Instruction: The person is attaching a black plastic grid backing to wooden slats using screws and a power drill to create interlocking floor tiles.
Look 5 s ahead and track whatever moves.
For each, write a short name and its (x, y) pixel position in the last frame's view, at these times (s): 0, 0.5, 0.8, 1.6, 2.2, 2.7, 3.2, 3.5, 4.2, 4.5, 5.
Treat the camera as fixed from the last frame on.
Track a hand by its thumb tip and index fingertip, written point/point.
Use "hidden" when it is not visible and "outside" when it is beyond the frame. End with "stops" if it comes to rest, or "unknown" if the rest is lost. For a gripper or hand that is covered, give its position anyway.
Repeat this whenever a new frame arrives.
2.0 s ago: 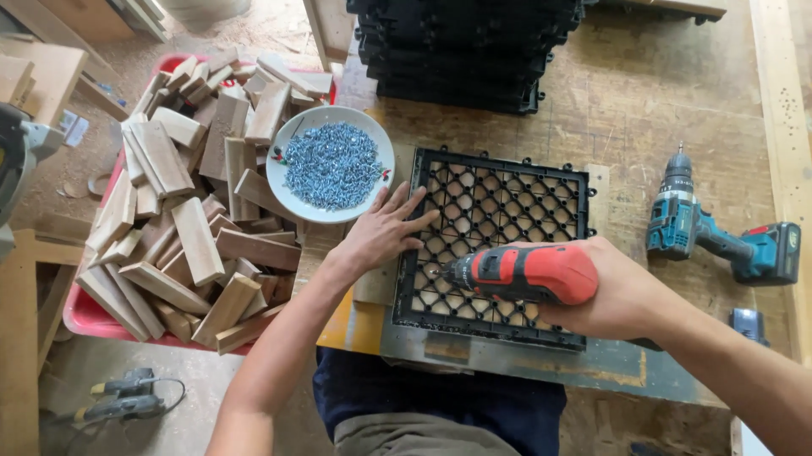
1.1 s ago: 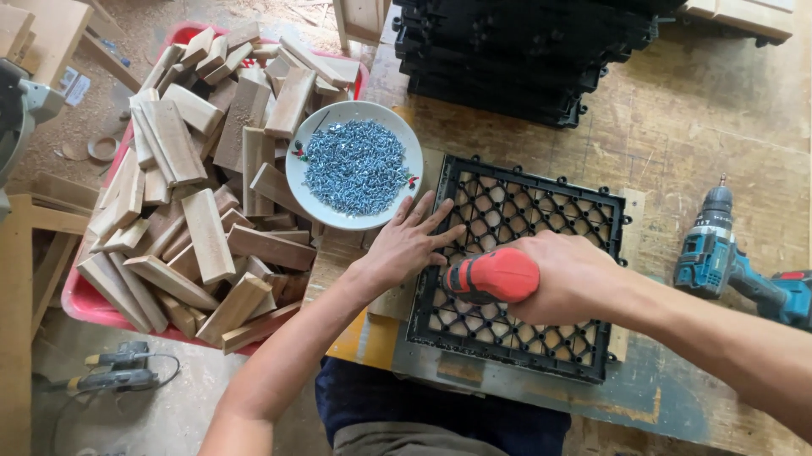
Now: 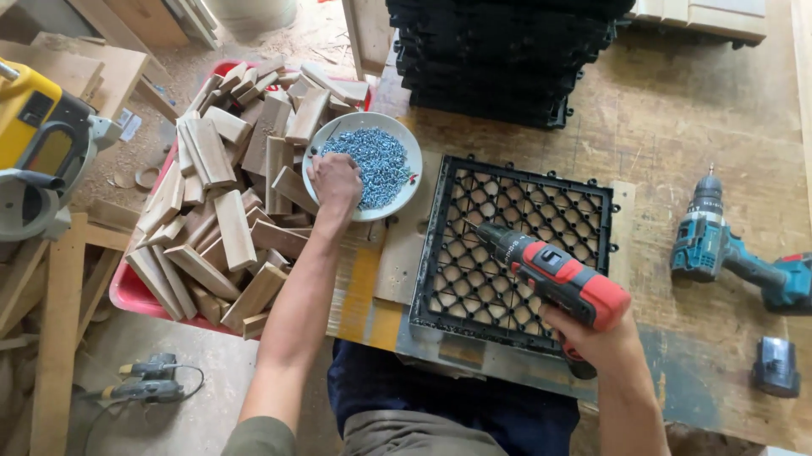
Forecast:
red and black cordless drill: (565, 281) (581, 293) (655, 293) (533, 336) (547, 322) (524, 320) (510, 315) (508, 317) (542, 297) (539, 293) (479, 269)
small metal screw: hidden hidden hidden (429, 255) (427, 252) (422, 252) (414, 252) (414, 254) (436, 248) (444, 302) hidden
left hand: (362, 170)/(357, 170) (354, 176)/(351, 169) (356, 172)/(355, 171) (432, 241)/(432, 228) (429, 234)/(431, 219) (423, 240)/(424, 224) (417, 233)/(419, 225) (416, 237)/(417, 229) (404, 219)/(416, 220) (396, 202)/(373, 162) (397, 195)/(377, 166)
right hand: (546, 312)/(553, 300) (544, 319)/(552, 304) (593, 314)/(604, 291) (493, 344)/(509, 313) (488, 345)/(505, 303) (482, 347)/(486, 339) (479, 344)/(476, 334) (478, 345)/(474, 337) (522, 338)/(527, 319) (570, 342)/(573, 333) (526, 320)/(533, 310)

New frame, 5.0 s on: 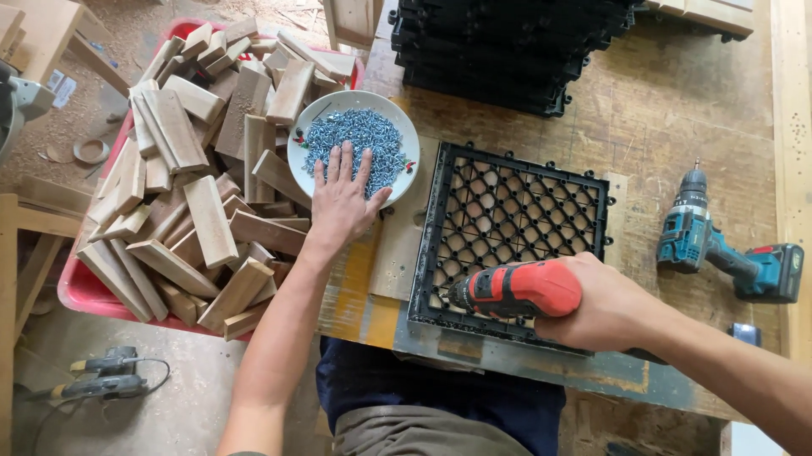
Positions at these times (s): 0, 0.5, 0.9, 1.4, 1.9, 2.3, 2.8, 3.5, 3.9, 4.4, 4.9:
red and black cordless drill: (520, 289) (501, 293) (481, 300) (607, 261) (650, 258) (690, 283) stops
wooden slat tile with black grid backing: (511, 243) (511, 243) (511, 243) (511, 243) (506, 246) (507, 245) (532, 245) (531, 246) (534, 247) (531, 248) (526, 245)
left hand: (392, 186)/(369, 152) (392, 188)/(368, 152) (392, 189)/(368, 154) (433, 219)/(425, 184) (449, 191)/(431, 190) (454, 190)/(434, 188) (449, 164)/(448, 175) (444, 172)/(453, 168) stops
right hand: (541, 326)/(546, 314) (538, 327)/(528, 313) (531, 326)/(502, 314) (599, 297)/(566, 232) (647, 277)/(655, 231) (603, 261)/(619, 241) (615, 254)/(649, 230) (638, 258)/(656, 232) (635, 260)/(666, 233) (645, 289)/(668, 250) (602, 326)/(631, 291)

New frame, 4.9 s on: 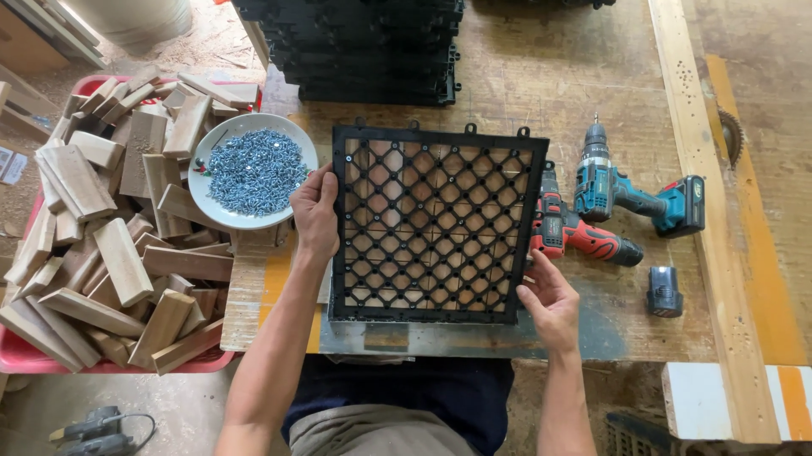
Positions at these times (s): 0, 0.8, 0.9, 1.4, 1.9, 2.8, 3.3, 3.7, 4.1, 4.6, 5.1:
wooden slat tile with black grid backing: (433, 225) (431, 228) (432, 228) (429, 227) (432, 225) (433, 227) (427, 225) (425, 227) (428, 227) (423, 226) (420, 242)
left hand: (328, 172)/(338, 163) (328, 172)/(337, 160) (328, 172)/(338, 161) (329, 172)/(339, 159) (329, 172)/(339, 159) (328, 173)/(338, 158) (330, 175)/(337, 159) (331, 175)/(337, 159) (331, 175)/(338, 159) (345, 184)/(327, 151) (327, 252)/(342, 208)
right hand: (516, 289)/(537, 250) (483, 295)/(541, 242) (479, 295)/(514, 254) (463, 285)/(469, 253) (462, 260)/(487, 218) (440, 239)/(443, 191) (437, 271)/(408, 227) (443, 270)/(419, 233) (490, 245)/(507, 206) (506, 210)/(508, 207) (495, 269)/(483, 245)

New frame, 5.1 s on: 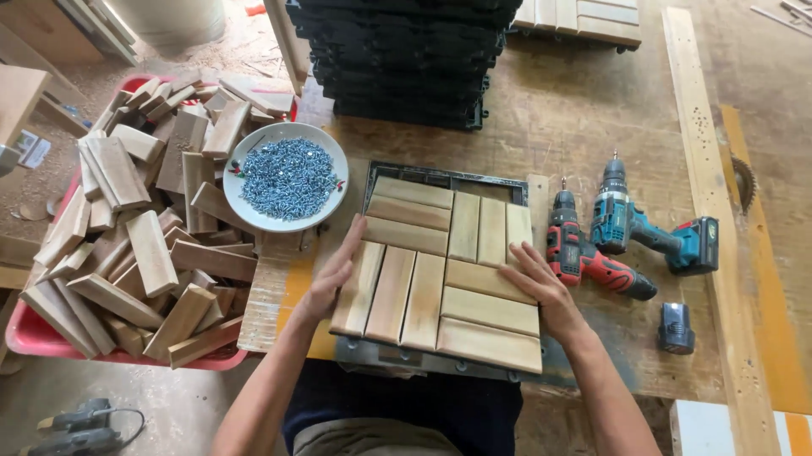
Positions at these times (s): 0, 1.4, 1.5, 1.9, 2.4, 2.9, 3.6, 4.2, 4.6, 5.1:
wooden slat tile with black grid backing: (445, 260) (445, 269) (445, 269) (443, 269) (448, 251) (459, 224) (451, 263) (468, 228) (530, 202) (628, 47)
left hand: (355, 261)/(370, 220) (433, 370)/(448, 301) (431, 369)/(449, 303) (395, 371)/(383, 286) (370, 332)/(341, 302) (351, 254)/(318, 238) (352, 305)/(376, 298) (402, 263)/(396, 256) (463, 225)/(453, 214) (571, 74)/(530, 48)
right hand: (511, 293)/(502, 268) (501, 370)/(527, 360) (501, 369)/(525, 359) (479, 372)/(524, 338) (501, 368)/(548, 359) (543, 320)/(584, 311) (533, 362)/(510, 331) (549, 338)/(552, 298) (582, 295)/(595, 277) (667, 131)/(670, 130)

